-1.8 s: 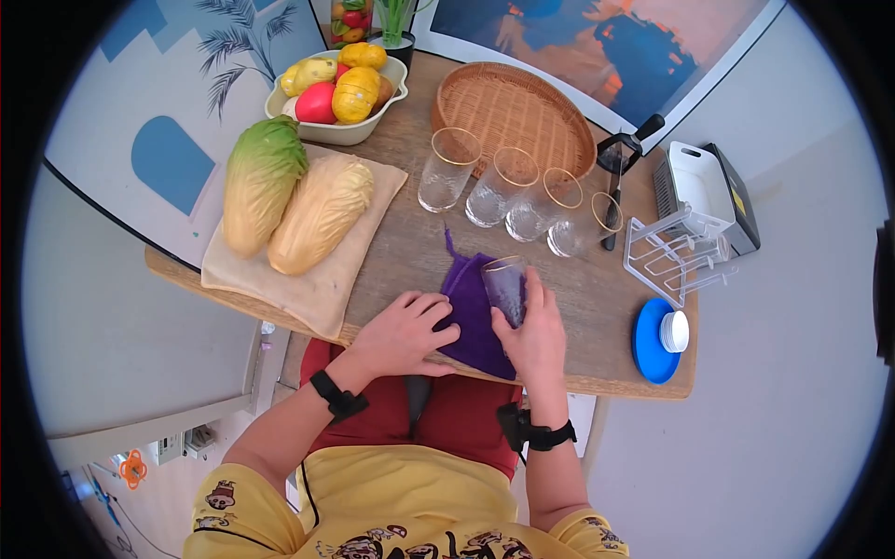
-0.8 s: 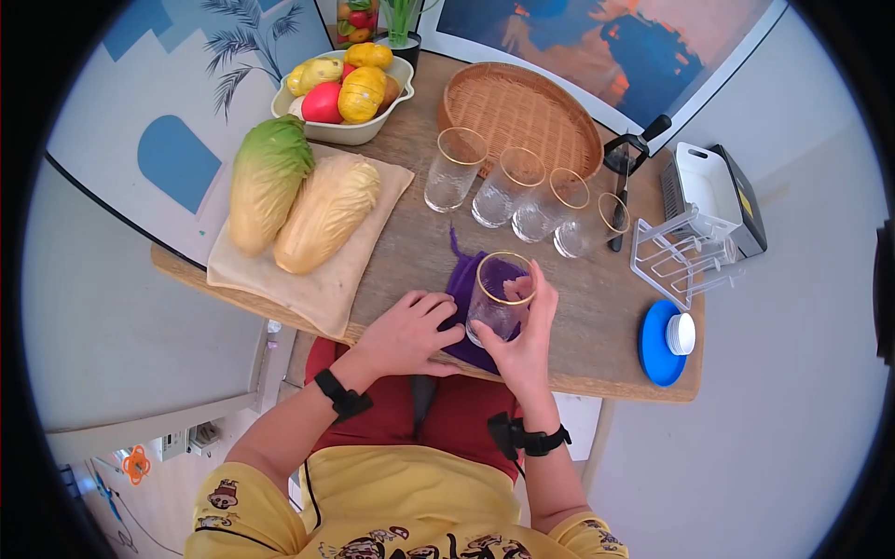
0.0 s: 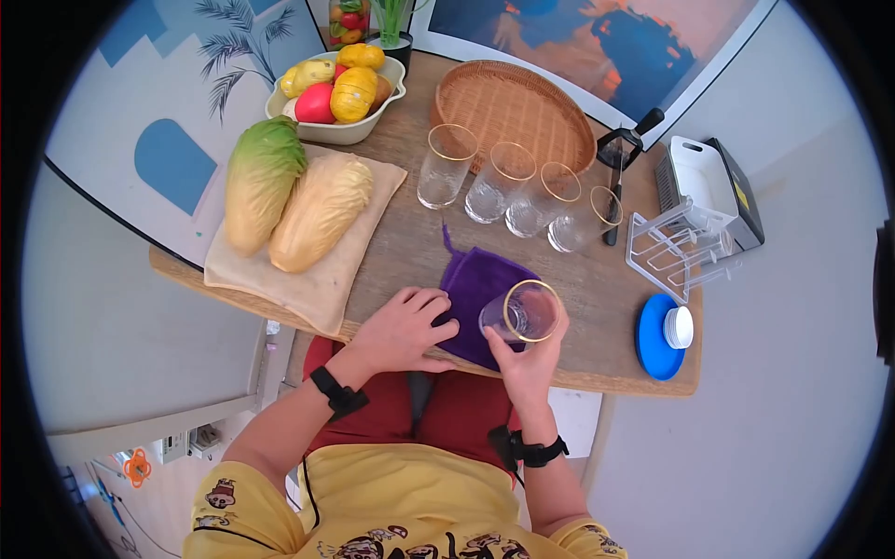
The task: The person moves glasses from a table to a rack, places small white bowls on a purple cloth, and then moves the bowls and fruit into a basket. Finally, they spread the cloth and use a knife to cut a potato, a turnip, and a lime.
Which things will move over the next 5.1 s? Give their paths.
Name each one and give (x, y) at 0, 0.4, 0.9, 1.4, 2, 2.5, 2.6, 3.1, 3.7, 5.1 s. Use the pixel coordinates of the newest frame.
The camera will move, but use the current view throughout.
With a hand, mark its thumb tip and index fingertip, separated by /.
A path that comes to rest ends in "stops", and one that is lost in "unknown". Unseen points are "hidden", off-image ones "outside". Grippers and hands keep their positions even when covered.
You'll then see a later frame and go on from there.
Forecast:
clear gold-rimmed glass: (519, 313) (508, 295) (525, 305) (588, 319) (657, 243) (680, 236) (673, 239) (629, 247) (613, 246) (614, 246)
right hand: (486, 328)/(544, 289) (476, 317)/(533, 273) (492, 322)/(552, 281) (559, 317)/(615, 274) (638, 230)/(678, 198) (670, 223)/(709, 209) (656, 235)/(693, 221) (611, 248)/(651, 232) (596, 250)/(637, 233) (723, 231)/(740, 226)

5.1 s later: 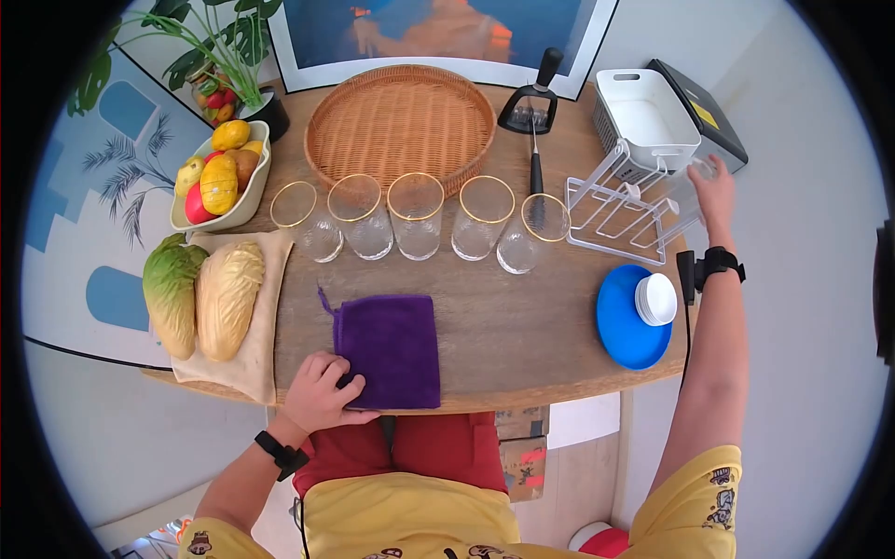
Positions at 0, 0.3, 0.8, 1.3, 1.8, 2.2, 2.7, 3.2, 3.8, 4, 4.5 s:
clear gold-rimmed glass: (685, 191) (733, 170) (413, 340) (369, 354) (384, 330) (384, 332) (387, 327) (393, 334) (388, 333) (386, 332) (393, 325)
right hand: (687, 165)/(708, 152) (756, 150)/(779, 141) (455, 350)/(489, 310) (389, 397)/(392, 349) (390, 367)/(393, 313) (385, 373)/(398, 316) (395, 362)/(397, 311) (395, 366)/(406, 316) (388, 368)/(401, 317) (391, 361)/(403, 311) (395, 362)/(406, 313)

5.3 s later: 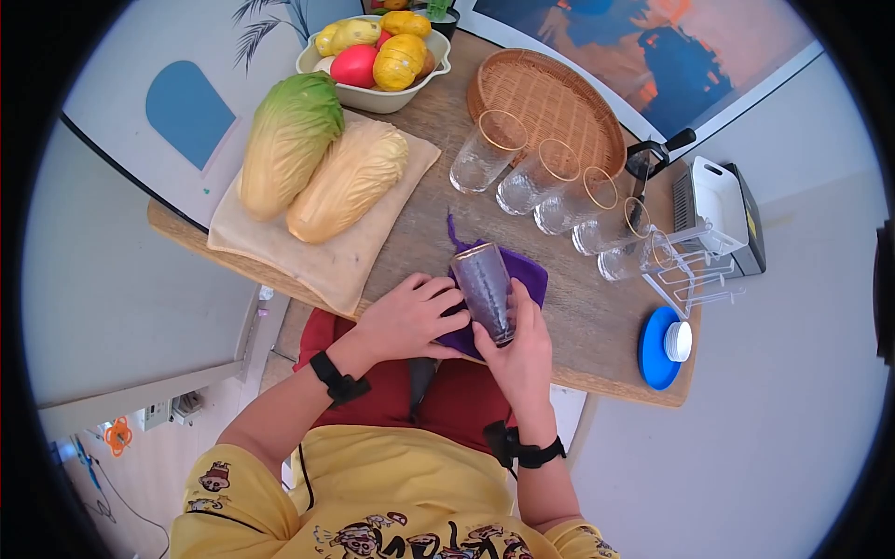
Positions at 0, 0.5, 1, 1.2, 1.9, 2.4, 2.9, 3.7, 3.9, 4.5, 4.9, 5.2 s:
clear gold-rimmed glass: (485, 291) (500, 286) (484, 289) (500, 284) (502, 283) (514, 278) (516, 275) (489, 287) (513, 280) (496, 289) (534, 280) (501, 285)
right hand: (477, 329)/(517, 281) (498, 320)/(530, 273) (480, 320)/(519, 273) (490, 312)/(531, 270) (492, 312)/(530, 269) (508, 301)/(543, 264) (505, 301)/(547, 263) (480, 318)/(516, 274) (503, 305)/(540, 270) (492, 314)/(529, 266) (521, 300)/(560, 266) (489, 313)/(525, 268)

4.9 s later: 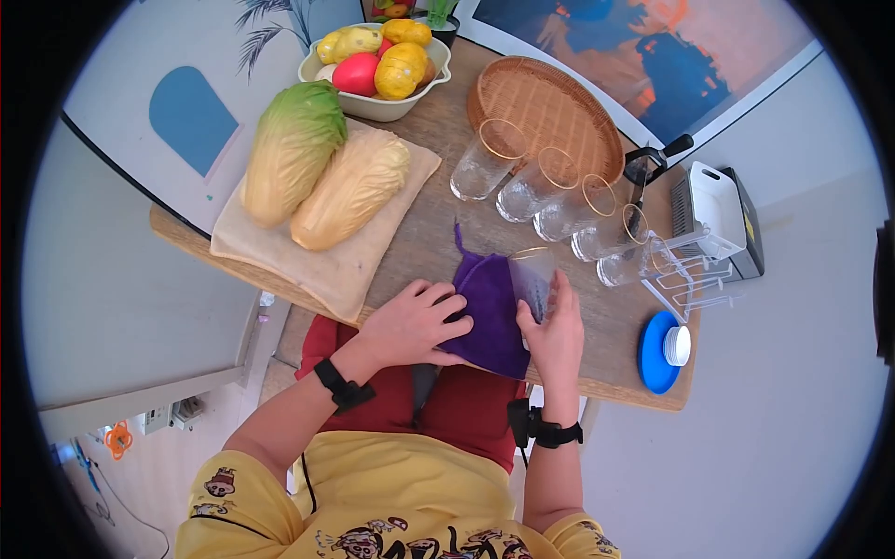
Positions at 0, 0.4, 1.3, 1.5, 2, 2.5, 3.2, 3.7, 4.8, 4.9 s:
clear gold-rimmed glass: (534, 286) (501, 292) (503, 292) (497, 301) (519, 293) (493, 295) (508, 291) (487, 299) (516, 290) (520, 288)
right hand: (521, 306)/(560, 273) (490, 319)/(525, 275) (494, 318)/(531, 273) (486, 326)/(525, 280) (507, 314)/(547, 276) (481, 323)/(523, 276) (493, 318)/(537, 273) (478, 328)/(517, 280) (498, 315)/(540, 271) (503, 313)/(545, 270)

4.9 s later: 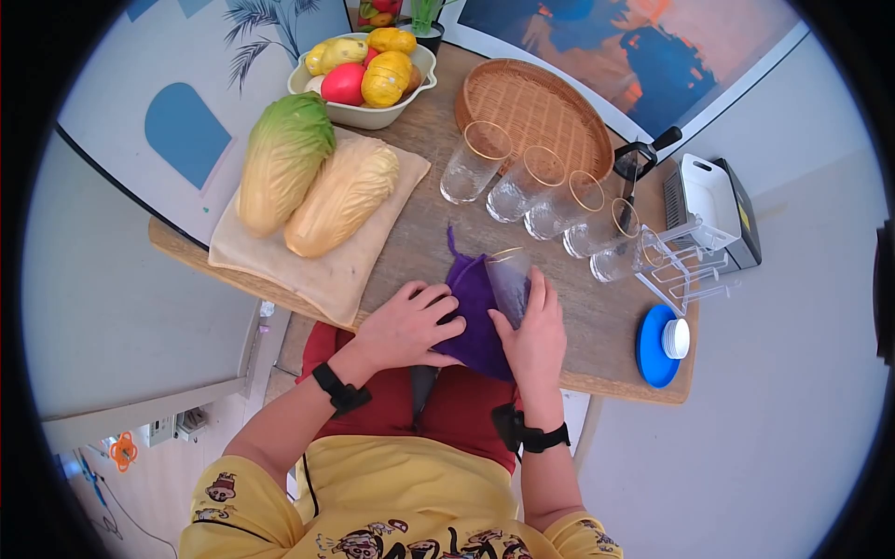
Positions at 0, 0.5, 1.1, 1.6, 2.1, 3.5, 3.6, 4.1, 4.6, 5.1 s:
clear gold-rimmed glass: (512, 286) (521, 289) (498, 301) (491, 288) (485, 288) (515, 299) (517, 301) (514, 294) (524, 277) (521, 301)
right hand: (496, 312)/(536, 268) (504, 309)/(545, 271) (486, 317)/(521, 275) (479, 302)/(512, 261) (474, 299)/(509, 256) (483, 322)/(545, 270) (484, 323)/(546, 273) (487, 306)/(555, 259) (491, 283)/(551, 244) (482, 315)/(542, 279)

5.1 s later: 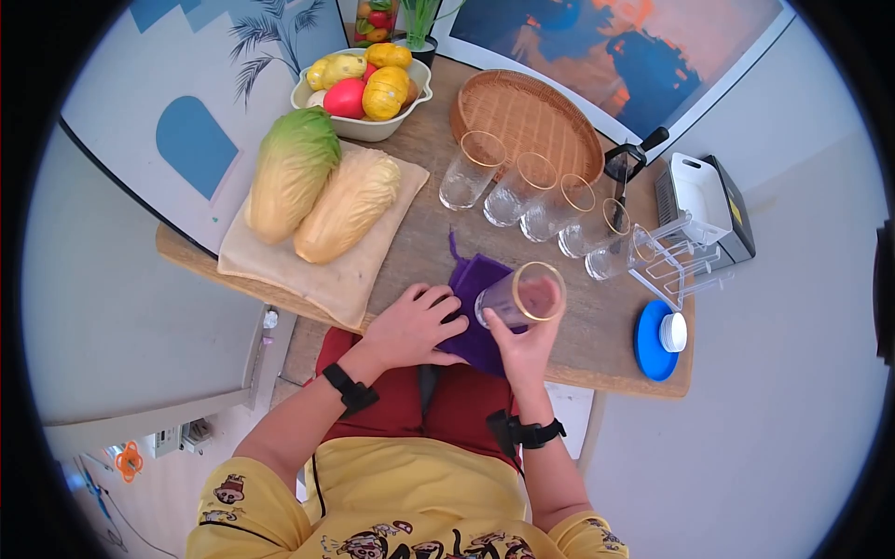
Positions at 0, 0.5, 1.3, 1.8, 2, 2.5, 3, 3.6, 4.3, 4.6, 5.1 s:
clear gold-rimmed glass: (520, 298) (519, 294) (718, 323) (736, 256) (733, 232) (713, 220) (700, 217) (684, 221) (667, 224) (668, 222) (685, 215)
right hand: (484, 313)/(540, 276) (488, 308)/(540, 277) (706, 317)/(741, 317) (744, 279)/(750, 239) (752, 250)/(745, 216) (727, 228)/(715, 203) (705, 219)/(701, 207) (692, 218)/(684, 210) (680, 240)/(677, 212) (686, 233)/(680, 203) (632, 272)/(644, 255)

